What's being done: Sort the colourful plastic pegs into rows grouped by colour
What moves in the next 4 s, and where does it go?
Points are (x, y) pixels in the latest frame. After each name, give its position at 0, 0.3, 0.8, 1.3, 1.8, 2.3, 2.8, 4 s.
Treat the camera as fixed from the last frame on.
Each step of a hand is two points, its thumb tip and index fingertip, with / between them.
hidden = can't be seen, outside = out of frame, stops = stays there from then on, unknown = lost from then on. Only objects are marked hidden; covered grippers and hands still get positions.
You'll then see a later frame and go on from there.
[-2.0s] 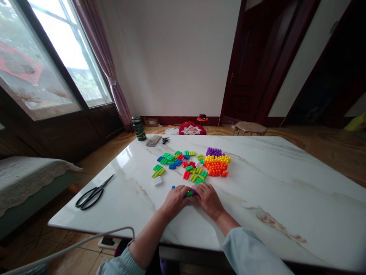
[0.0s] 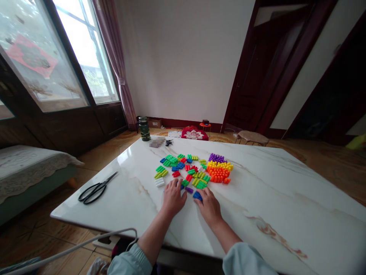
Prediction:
blue two-peg block: (198, 196) (196, 191) (197, 173) (198, 175) (201, 186) (200, 187) (201, 178) (201, 178)
green three-peg block: hidden hidden hidden hidden hidden hidden (193, 175) (214, 196)
left hand: (185, 191)/(184, 179) (184, 186)/(185, 176) (180, 162)/(175, 155) (180, 163)/(178, 158) (182, 167)/(181, 164) (184, 173)/(185, 168) (189, 175)/(190, 177) (202, 199)/(204, 195)
right hand: (197, 197)/(195, 190) (202, 194)/(200, 188) (199, 196)/(196, 191) (199, 196)/(196, 191) (199, 196)/(196, 192) (198, 196)/(196, 192) (198, 194)/(201, 181) (218, 191)/(220, 198)

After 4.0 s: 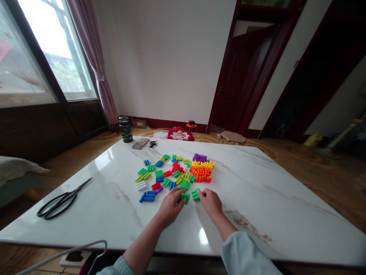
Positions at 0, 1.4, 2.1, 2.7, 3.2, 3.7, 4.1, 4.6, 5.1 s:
green peg block: (185, 198) (179, 191) stops
orange peg block: (209, 179) (217, 177) (212, 173) (214, 180) (215, 182) (217, 176) (212, 174) (212, 174) (209, 176)
left hand: (184, 200)/(187, 195) (181, 193)/(181, 194) stops
right hand: (199, 190)/(202, 197) (219, 177)/(216, 176) (215, 175)/(214, 169) (211, 179)/(211, 176) (213, 182)/(215, 177) (214, 178)/(214, 175) (213, 175)/(213, 171) (212, 176)/(213, 169) (211, 177)/(213, 175)

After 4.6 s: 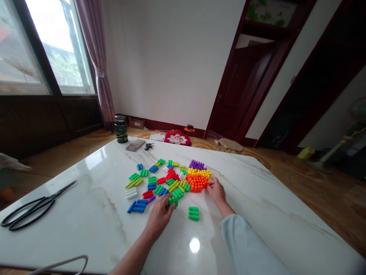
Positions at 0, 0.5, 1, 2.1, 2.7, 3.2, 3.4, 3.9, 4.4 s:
green three-peg block: (194, 214) (194, 214) (194, 214) (194, 214) (194, 214) (194, 214) (194, 214) (175, 221) (170, 198)
green peg block: (173, 202) (173, 201) (173, 200) (177, 203) (180, 207) (193, 202) (195, 202) (181, 199) (184, 199)
orange peg block: (209, 183) (206, 187) (189, 220) hidden hidden hidden hidden hidden hidden
left hand: (174, 203)/(175, 200) (175, 203)/(175, 201) (174, 203)/(175, 201) (174, 208)/(178, 204) (178, 213)/(178, 214) (177, 208)/(177, 211) (176, 205)/(174, 212) (178, 215)/(178, 216) (170, 204)/(176, 199)
right hand: (209, 186)/(210, 178) (209, 188)/(211, 187) (188, 223)/(188, 216) (178, 211)/(180, 201) (185, 207)/(185, 204) (199, 204)/(199, 202) (197, 201)/(199, 202) (185, 199)/(185, 197) (187, 199)/(187, 196)

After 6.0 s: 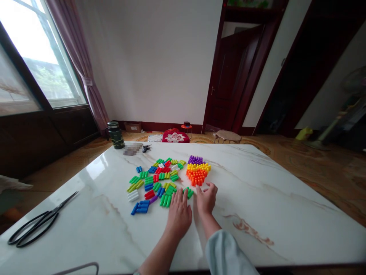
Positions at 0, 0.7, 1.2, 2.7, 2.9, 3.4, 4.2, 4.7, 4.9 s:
right hand: (199, 186)/(205, 183) (196, 185)/(208, 177) (198, 185)/(205, 179) (210, 182)/(210, 181) (204, 185)/(203, 185) (197, 189)/(190, 182) (203, 187)/(197, 182) stops

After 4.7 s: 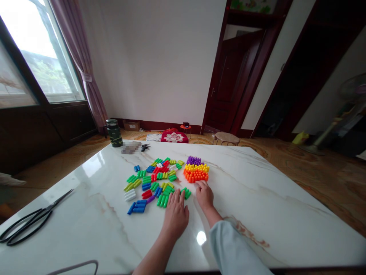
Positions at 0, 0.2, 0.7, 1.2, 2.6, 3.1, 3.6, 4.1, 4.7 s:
left hand: (183, 206)/(185, 191) (183, 206)/(185, 191) (183, 206)/(185, 192) (184, 207)/(185, 192) (184, 208)/(185, 192) (185, 208)/(185, 191) (183, 207)/(185, 191) (186, 177)/(188, 174) (189, 172)/(190, 172)
right hand: (200, 187)/(195, 182) (199, 187)/(195, 183) (196, 188)/(192, 184) (195, 169)/(193, 169) unknown

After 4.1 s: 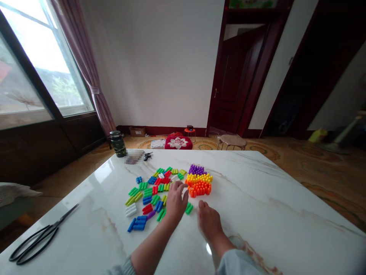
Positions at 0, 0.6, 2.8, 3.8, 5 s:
left hand: (186, 192)/(188, 188) (191, 184)/(192, 183) (175, 226)/(178, 214) (195, 202)/(184, 184) (188, 195)/(187, 192)
right hand: (202, 209)/(199, 207) (203, 212)/(199, 207) (171, 156)/(170, 157) (211, 208)/(213, 212) (195, 196)/(193, 194)

